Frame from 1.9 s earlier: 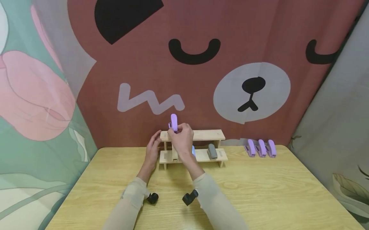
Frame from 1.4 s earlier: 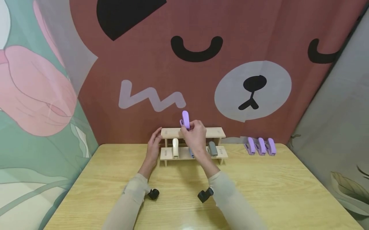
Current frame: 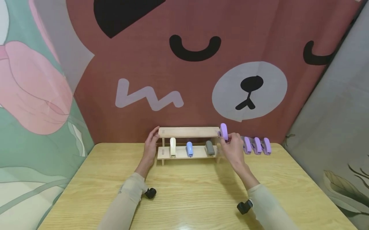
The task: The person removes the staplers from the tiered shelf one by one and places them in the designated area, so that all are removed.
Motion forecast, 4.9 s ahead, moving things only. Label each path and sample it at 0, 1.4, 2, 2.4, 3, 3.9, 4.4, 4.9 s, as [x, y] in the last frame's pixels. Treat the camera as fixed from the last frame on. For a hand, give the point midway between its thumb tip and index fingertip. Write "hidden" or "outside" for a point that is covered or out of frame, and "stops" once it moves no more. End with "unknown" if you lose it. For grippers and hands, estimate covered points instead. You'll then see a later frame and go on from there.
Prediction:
purple stapler: [224, 132] [234, 142] stops
right hand: [226, 139] [237, 150] [236, 151] [238, 151] [241, 146] [228, 148] [215, 151] [211, 153]

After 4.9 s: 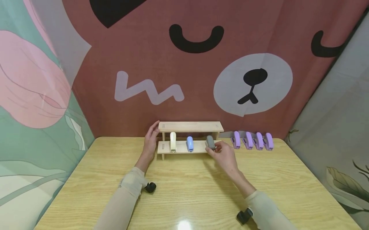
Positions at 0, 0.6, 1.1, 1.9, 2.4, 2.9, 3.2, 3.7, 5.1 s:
gray stapler: [210, 142] [211, 143] [213, 138] [226, 132] [235, 131] [243, 131] [246, 131] [252, 134] [280, 144]
right hand: [212, 148] [213, 148] [217, 142] [231, 134] [240, 133] [248, 133] [251, 133] [259, 131] [282, 147]

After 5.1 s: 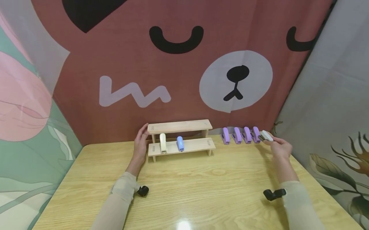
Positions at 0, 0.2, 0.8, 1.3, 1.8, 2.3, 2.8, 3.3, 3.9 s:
gray stapler: [266, 136] [267, 142] [264, 147] stops
right hand: [269, 139] [270, 145] [268, 153] [267, 151] [271, 134] [259, 126] [236, 129] [214, 138] [191, 148]

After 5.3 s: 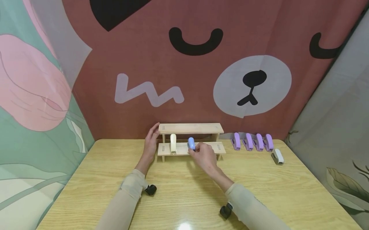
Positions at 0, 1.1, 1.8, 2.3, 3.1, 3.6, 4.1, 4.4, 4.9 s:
blue stapler: [191, 144] [210, 147] [233, 150] [247, 152] [259, 155] stops
right hand: [193, 152] [213, 155] [235, 158] [250, 159] [261, 162] [262, 164] [261, 166] [261, 160] [246, 152]

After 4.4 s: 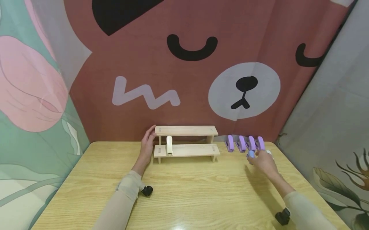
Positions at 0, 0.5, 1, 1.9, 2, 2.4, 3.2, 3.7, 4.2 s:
cream stapler: [170, 145] [170, 145] [170, 145] [170, 145] [170, 145] [169, 145] [169, 144] [171, 145] [182, 145]
right hand: [254, 160] [239, 152] [219, 153] [179, 153] [176, 152] [170, 151] [171, 152] [174, 153] [185, 155]

